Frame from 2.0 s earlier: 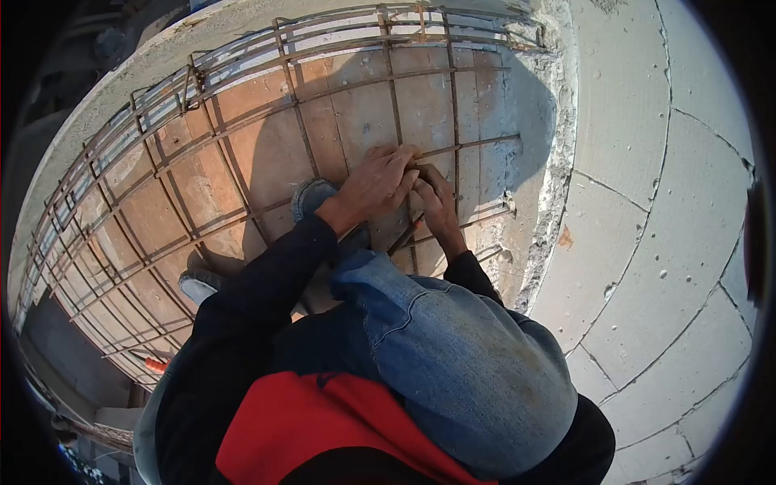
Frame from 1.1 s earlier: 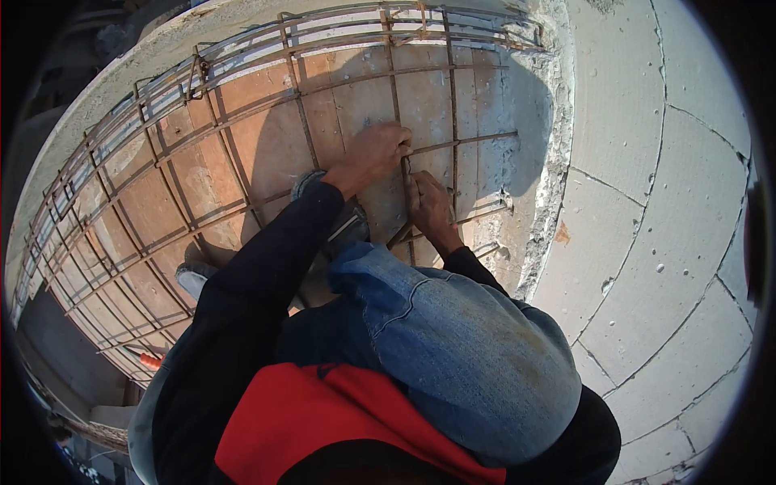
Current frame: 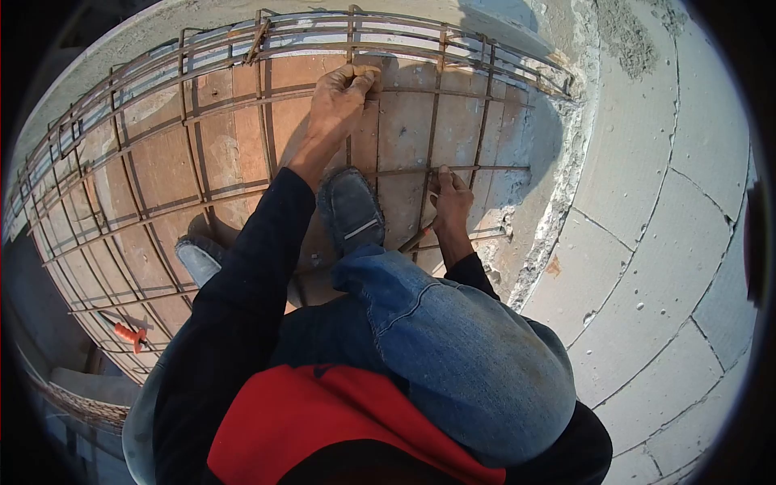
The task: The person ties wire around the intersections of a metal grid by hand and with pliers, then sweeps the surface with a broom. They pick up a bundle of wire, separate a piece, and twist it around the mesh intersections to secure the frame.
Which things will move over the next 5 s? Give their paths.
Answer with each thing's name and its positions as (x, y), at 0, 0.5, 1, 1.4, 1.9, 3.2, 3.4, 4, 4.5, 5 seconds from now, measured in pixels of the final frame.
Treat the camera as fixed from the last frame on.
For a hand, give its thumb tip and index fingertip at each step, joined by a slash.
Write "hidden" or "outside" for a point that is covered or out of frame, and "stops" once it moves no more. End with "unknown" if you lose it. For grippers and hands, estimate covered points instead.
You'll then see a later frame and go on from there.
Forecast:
orange-handled pliers: (420, 235) (420, 235) (437, 232) (456, 229) (460, 218) (468, 217) (462, 228) (470, 225) (476, 182) (401, 154)
short piece of tie wire: (376, 78) (434, 168) hidden hidden hidden hidden hidden hidden hidden hidden
left hand: (375, 77)/(380, 78) (435, 169)/(429, 164) (455, 215)/(449, 224) (458, 208)/(461, 217) (452, 194)/(459, 203) (466, 187)/(469, 210) (461, 188)/(469, 197) (465, 191)/(455, 205) (479, 103)/(481, 106) outside/(424, 26)
right hand: (440, 172)/(435, 176) (456, 245)/(462, 246) (433, 267)/(445, 255) (456, 272)/(460, 245) (466, 250)/(463, 221) (466, 244)/(470, 251) (467, 232)/(455, 253) (466, 263)/(459, 266) (469, 253)/(468, 197) (441, 262)/(421, 189)

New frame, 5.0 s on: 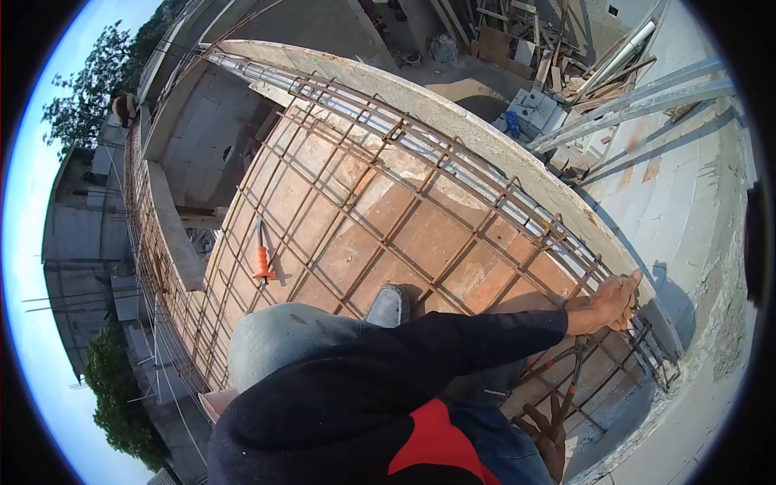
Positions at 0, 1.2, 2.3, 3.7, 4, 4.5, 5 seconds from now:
orange-handled pliers: (563, 367) hidden (409, 240) stops
bundle of tie wire: hidden (245, 376) (240, 376) (203, 361) (180, 351) (191, 342) (189, 361)
left hand: (638, 267)/(625, 305) (342, 405)/(349, 397) (250, 360)/(252, 363) (203, 344)/(201, 346) (162, 334)/(164, 337) (171, 339)/(176, 339) (181, 358)/(183, 357)
right hand: (538, 436)/(553, 394) (546, 265)/(559, 227) (247, 283)/(240, 270) (278, 314)/(285, 312) (264, 322)/(271, 322) (219, 320)/(220, 323) (220, 347)/(225, 341)

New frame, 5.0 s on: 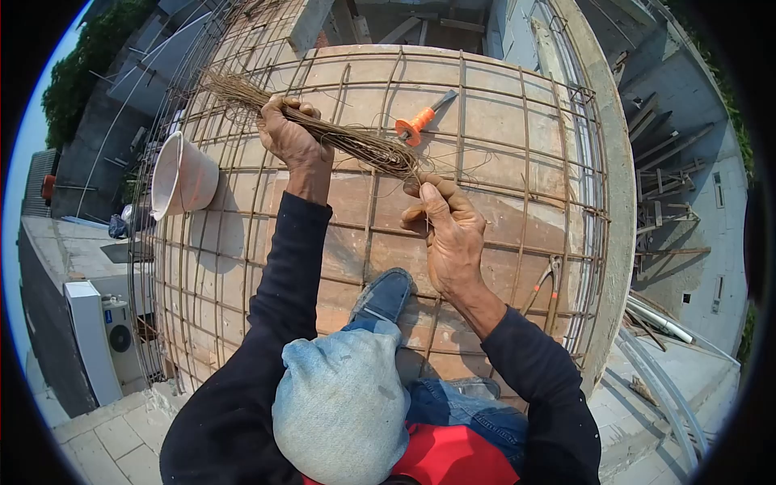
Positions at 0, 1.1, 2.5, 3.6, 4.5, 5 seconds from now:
bundle of tie wire: (320, 129) (300, 123) (301, 129) (332, 75) (239, 122) (239, 122)
long strand of tie wire: hidden hidden (392, 180) (451, 212) (710, 249) outside
left hand: (274, 99)/(277, 99) (264, 101)/(268, 107) (285, 95)/(292, 99) (311, 39)/(334, 38) (234, 100)/(218, 106) outside
right hand: (426, 190)/(417, 182) (419, 161)/(423, 157) (416, 186)/(421, 183) (502, 252)/(483, 271) (704, 306)/(694, 286) (633, 74)/(631, 57)

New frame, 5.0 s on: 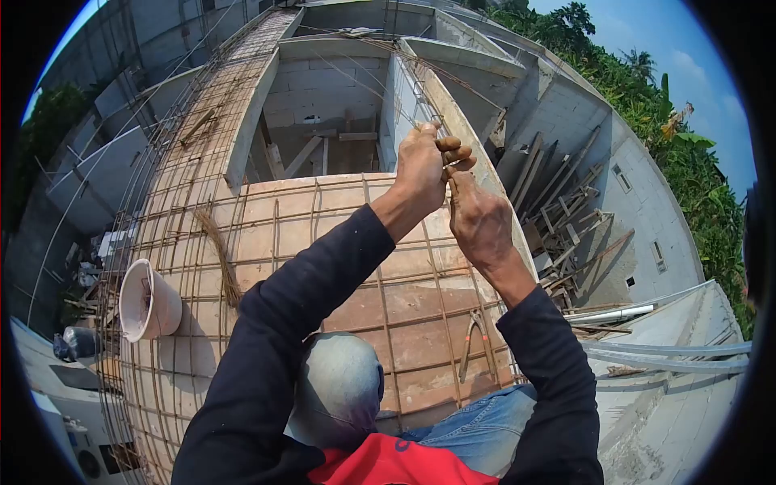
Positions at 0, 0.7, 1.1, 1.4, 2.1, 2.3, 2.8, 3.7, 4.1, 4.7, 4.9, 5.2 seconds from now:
long strand of tie wire: (406, 112) (511, 181) (471, 227) (476, 224) (642, 173) (641, 166) (627, 145) (499, 141) (479, 137) (451, 234) (452, 175) (517, 139)
left hand: (428, 122)/(444, 125) (468, 63)/(483, 61) (425, 79)/(433, 75) (449, 75)/(461, 75) (634, 173)/(643, 187) (632, 165)/(640, 180) (632, 157)/(640, 173) (257, 30)/(268, 24) (222, 31)/(228, 24) (231, 23)/(238, 15) (228, 27)/(239, 19) (224, 18)/(238, 28)
right hand: (458, 189)/(456, 180) (535, 265)/(534, 251) (495, 342)/(497, 334) (484, 354)/(483, 347) (668, 155)/(654, 139) (666, 144)/(655, 128) (669, 122)/(658, 112) (580, 398)/(570, 396) (657, 306)/(638, 316) (646, 383)/(638, 382) (590, 322)/(589, 323) (633, 313)/(636, 313)

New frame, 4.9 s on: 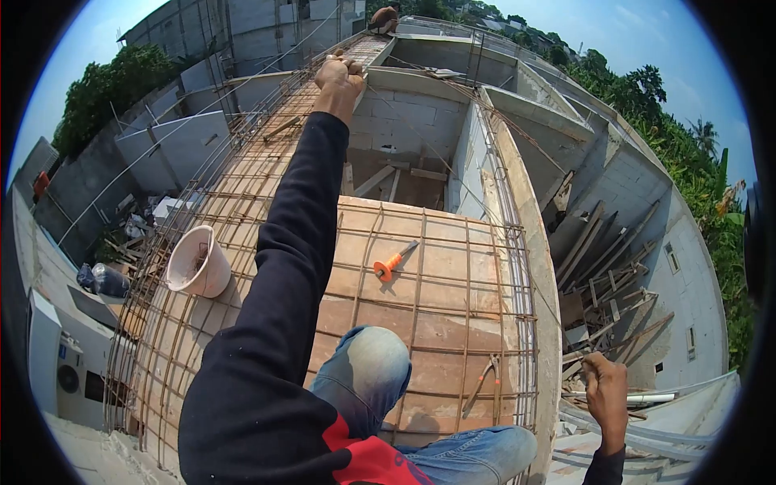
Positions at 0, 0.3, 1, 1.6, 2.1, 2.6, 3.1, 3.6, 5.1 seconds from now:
long strand of tie wire: (485, 212) (539, 189) (499, 208) (392, 259) (491, 256) (437, 335) (447, 286) (505, 278) (435, 233)
left hand: (331, 55)/(340, 52) (329, 49)/(340, 59) (275, 57)/(292, 70) (261, 81)/(277, 94) (260, 103)/(271, 119) (299, 147)/(296, 166) (296, 170)/(295, 187) (415, 265)/(418, 217) (340, 77)/(358, 73)
right hand: (587, 368)/(586, 369) (633, 371)/(636, 372) (647, 376)/(639, 379) (547, 428)/(549, 420) (629, 398)/(618, 396) (553, 422)/(547, 421) (592, 386)/(586, 379) (596, 336)/(588, 328) (508, 394)/(495, 391)

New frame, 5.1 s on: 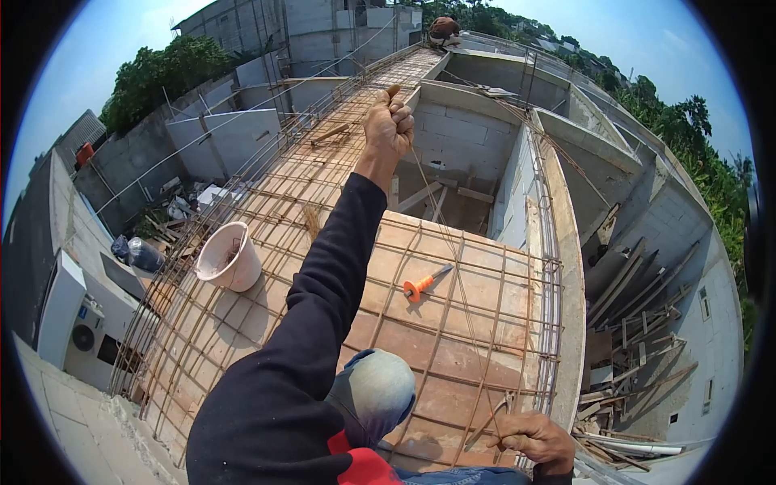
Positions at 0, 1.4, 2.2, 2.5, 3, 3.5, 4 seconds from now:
long strand of tie wire: (457, 269) (430, 327) (547, 320) (497, 324) (440, 358) (420, 414) (429, 446)
left hand: (379, 91)/(397, 88) (366, 71)/(376, 65) (419, 96)/(424, 109) (357, 90)/(368, 102) (313, 176)/(316, 188) (443, 366)/(456, 349) (408, 431)/(405, 437)
right hand: (502, 446)/(492, 439) (541, 430)/(533, 427) (584, 426)/(579, 419) (565, 437)/(558, 431) (514, 433)/(509, 430) (456, 440)/(454, 438) (449, 456)/(447, 457)

